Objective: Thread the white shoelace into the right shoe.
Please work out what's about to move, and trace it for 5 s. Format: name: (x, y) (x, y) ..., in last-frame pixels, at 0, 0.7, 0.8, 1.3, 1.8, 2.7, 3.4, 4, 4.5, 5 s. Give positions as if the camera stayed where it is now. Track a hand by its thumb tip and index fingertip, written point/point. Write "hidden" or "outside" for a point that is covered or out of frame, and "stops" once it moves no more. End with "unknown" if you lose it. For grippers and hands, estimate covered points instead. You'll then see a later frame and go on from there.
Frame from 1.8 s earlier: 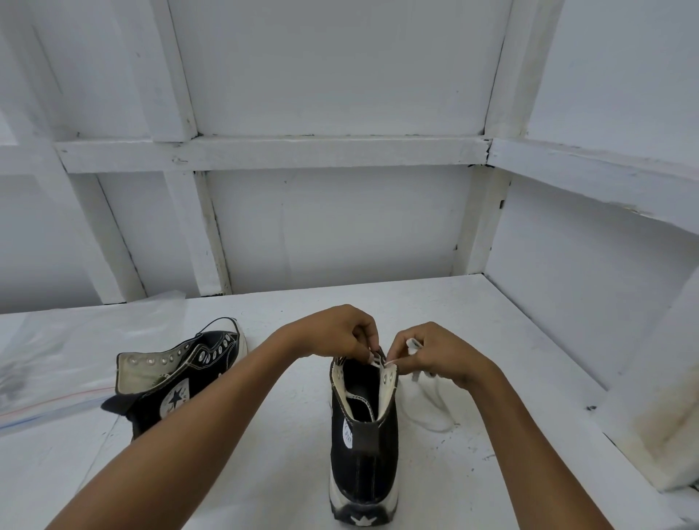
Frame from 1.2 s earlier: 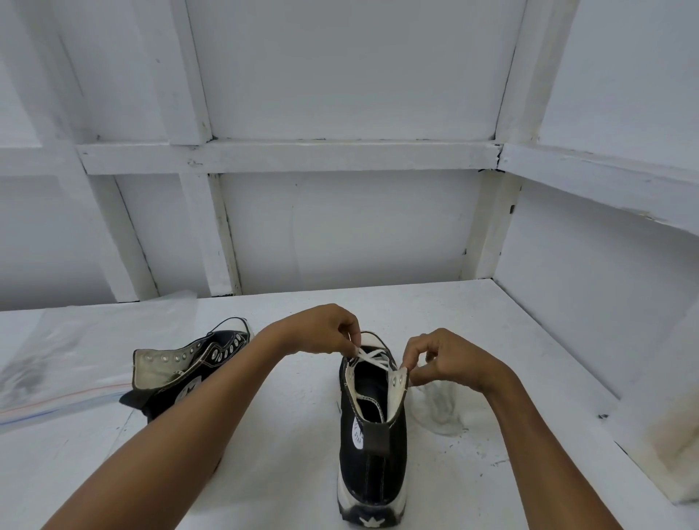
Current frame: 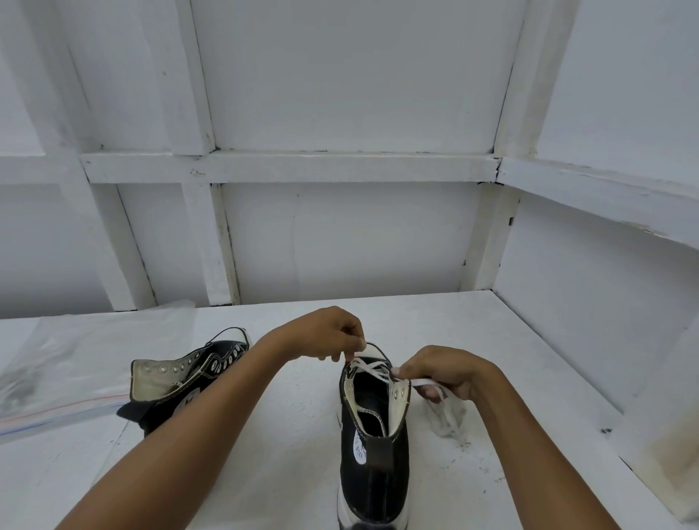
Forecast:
white shoelace: (387, 374) (408, 339) (411, 326) (428, 256) (418, 293) (362, 313) (376, 368) (355, 365) (357, 366) (363, 364)
left hand: (362, 342)/(358, 348) (381, 320)/(383, 328) (395, 311)/(395, 326) (419, 270)/(400, 279) (395, 283)/(396, 270) (346, 315)/(343, 324) (352, 368)/(346, 378) (347, 367)/(346, 380) (305, 327)/(309, 337) (331, 370)/(331, 384)
right hand: (389, 374)/(404, 393) (416, 309)/(427, 321) (419, 290)/(430, 303) (440, 238)/(452, 254) (422, 227)/(438, 252) (417, 240)/(415, 259) (384, 362)/(377, 362) (365, 376)/(371, 382) (351, 346)/(379, 363) (363, 303)/(391, 341)

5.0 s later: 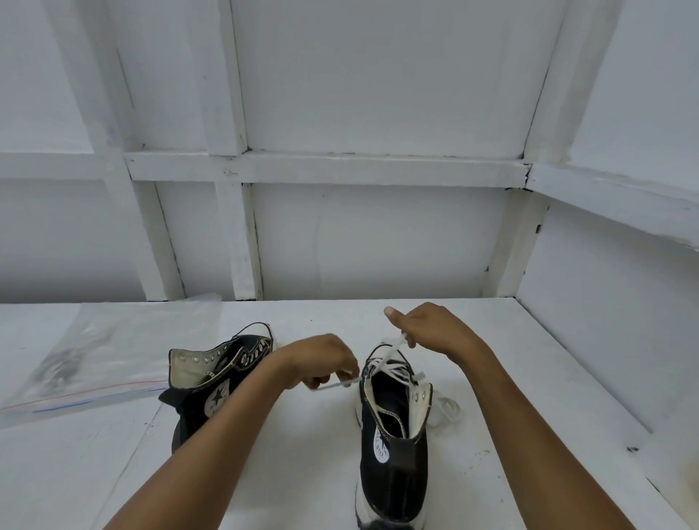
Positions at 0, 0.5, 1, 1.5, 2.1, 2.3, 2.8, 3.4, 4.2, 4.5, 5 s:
white shoelace: (384, 365) (382, 366) (382, 365) (380, 366) (381, 368) (372, 374) (365, 379) (378, 373) (368, 369) (369, 358) (379, 354)
left hand: (353, 370)/(352, 383) (335, 302)/(334, 309) (351, 370)/(350, 377) (352, 321)/(342, 329) (360, 379)/(366, 380) (352, 360)/(351, 372) (341, 384)/(339, 394) (335, 365)/(334, 373) (361, 322)/(362, 328) (378, 302)/(375, 318) (372, 320)/(375, 331)
right hand: (386, 306)/(412, 344) (394, 295)/(408, 334) (394, 292)/(400, 326) (389, 309)/(408, 345) (383, 363)/(385, 364) (382, 367)/(384, 367) (377, 370)/(381, 376) (383, 374)/(392, 368) (399, 346)/(413, 355) (394, 328)/(389, 330) (397, 338)/(393, 341)

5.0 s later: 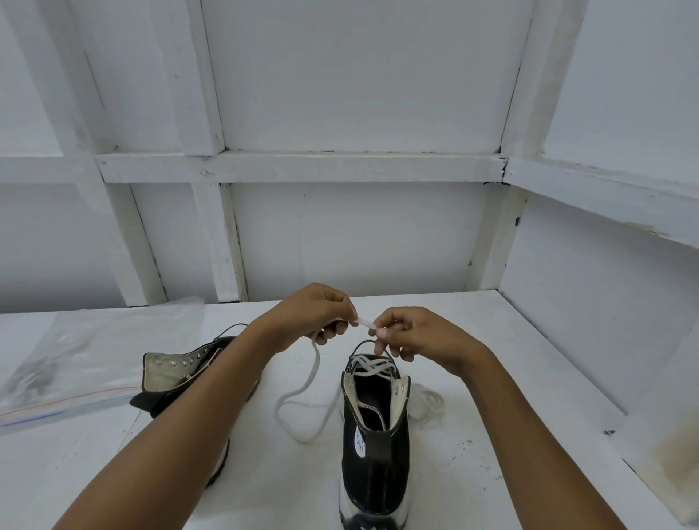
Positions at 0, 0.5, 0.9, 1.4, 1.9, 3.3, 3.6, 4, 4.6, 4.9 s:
white shoelace: (360, 350) (366, 362) (381, 370) (387, 380) (376, 364) (393, 370) (394, 375) (398, 386) (399, 386) (388, 373)
left hand: (352, 316)/(355, 327) (374, 337)/(367, 345) (380, 367)/(379, 374) (389, 383)/(377, 386) (382, 340)/(385, 340) (356, 362)/(365, 355) (359, 363)/(373, 361) (384, 386)/(386, 379) (385, 377)/(387, 377) (372, 351)/(381, 355)
right hand: (377, 333)/(374, 336) (380, 344)/(400, 349) (400, 383)/(401, 391) (409, 385)/(402, 392) (444, 359)/(434, 356) (424, 347)/(440, 360) (428, 339)/(444, 350) (410, 393)/(407, 396) (414, 391)/(408, 387) (402, 369)/(403, 377)

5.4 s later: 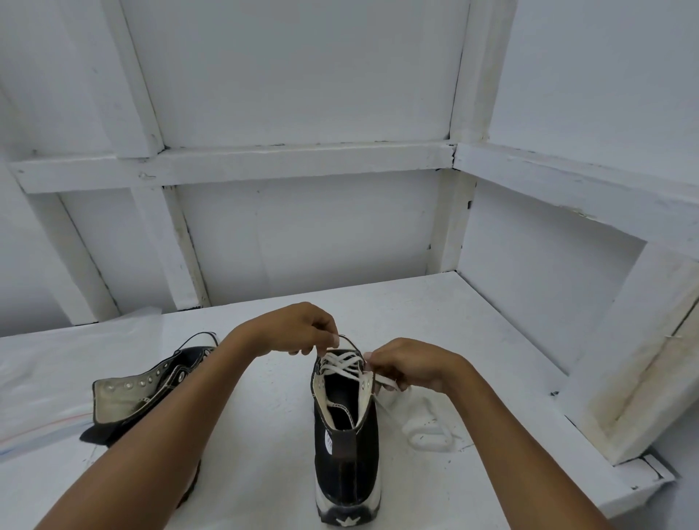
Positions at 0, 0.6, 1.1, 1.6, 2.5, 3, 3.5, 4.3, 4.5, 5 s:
white shoelace: (354, 367) (359, 368) (374, 329) (387, 285) (393, 269) (356, 310) (342, 324) (351, 361) (337, 368) (329, 367)
left hand: (335, 338)/(333, 346) (340, 333)/(341, 340) (375, 302)/(375, 320) (381, 281)/(361, 291) (390, 259)/(363, 274) (334, 320)/(317, 314) (311, 334)/(301, 331) (331, 371)/(314, 382) (320, 378)/(314, 386) (315, 380)/(315, 387)
right hand: (362, 358)/(366, 381) (366, 357)/(386, 365) (382, 283)/(395, 295) (395, 279)/(401, 291) (400, 266)/(410, 284) (413, 261)/(427, 276) (417, 253)/(432, 267) (361, 349)/(354, 347) (348, 363)/(345, 365) (346, 374)/(350, 367)

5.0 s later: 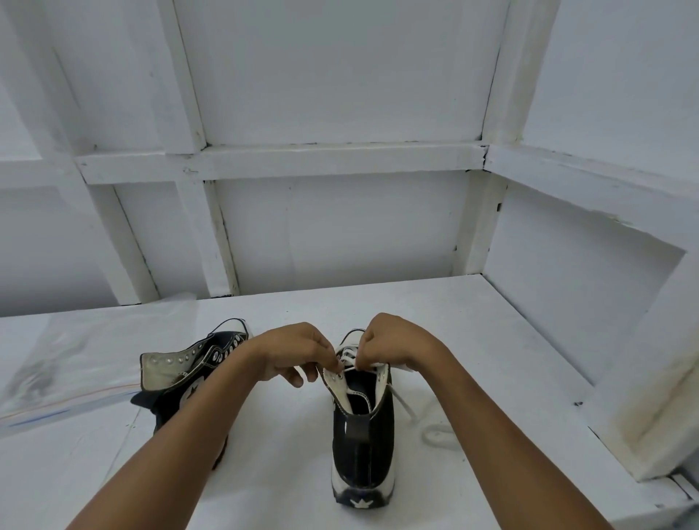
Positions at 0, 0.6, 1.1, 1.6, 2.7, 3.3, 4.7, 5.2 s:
left hand: (336, 369)/(336, 376) (319, 357)/(324, 368) (320, 315)/(299, 323) (310, 308)/(312, 319) (326, 366)/(331, 374) (335, 379)/(339, 366) (296, 372)/(292, 367) (358, 339)/(360, 338)
right hand: (366, 367)/(370, 360) (345, 362)/(354, 369) (359, 336)/(361, 325) (377, 312)/(377, 310) (385, 366)/(381, 363) (366, 358)/(363, 356) (371, 367)/(388, 378) (387, 376)/(394, 382)

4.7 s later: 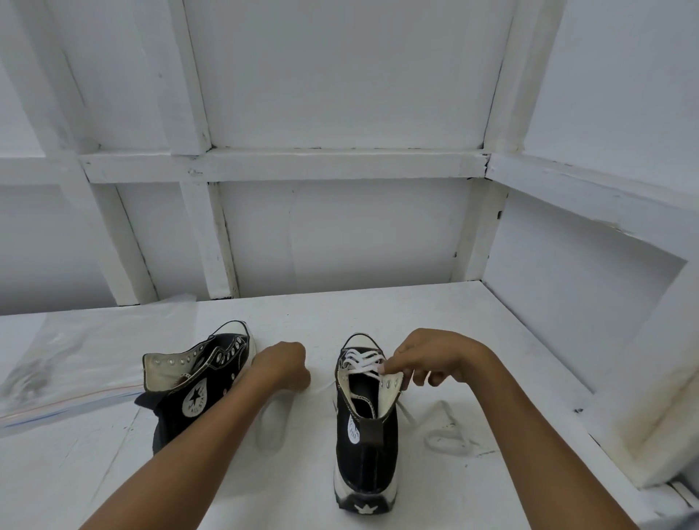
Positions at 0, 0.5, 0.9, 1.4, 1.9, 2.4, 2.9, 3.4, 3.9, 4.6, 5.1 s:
white shoelace: (359, 363) (362, 361) (378, 378) (380, 376) (380, 381) (368, 359) (369, 365) (372, 365) (375, 368) (383, 378) (381, 377)
left hand: (297, 376)/(293, 371) (362, 342)/(364, 342) (369, 374)/(376, 373) (372, 370)/(379, 369) (375, 376)/(381, 373) (373, 340)/(372, 339) (341, 350)/(349, 339) (355, 338)/(358, 337) (357, 341)/(369, 344) (368, 375)/(379, 376) (378, 370)/(369, 377)
right hand: (375, 371)/(392, 382) (391, 380)/(399, 387) (392, 379)/(399, 385) (392, 380)/(395, 387) (393, 377)/(391, 387) (406, 359)/(406, 368) (398, 375)/(402, 388) (422, 335)/(437, 346) (401, 374)/(403, 379) (396, 380)/(390, 378) (398, 387)/(389, 380)

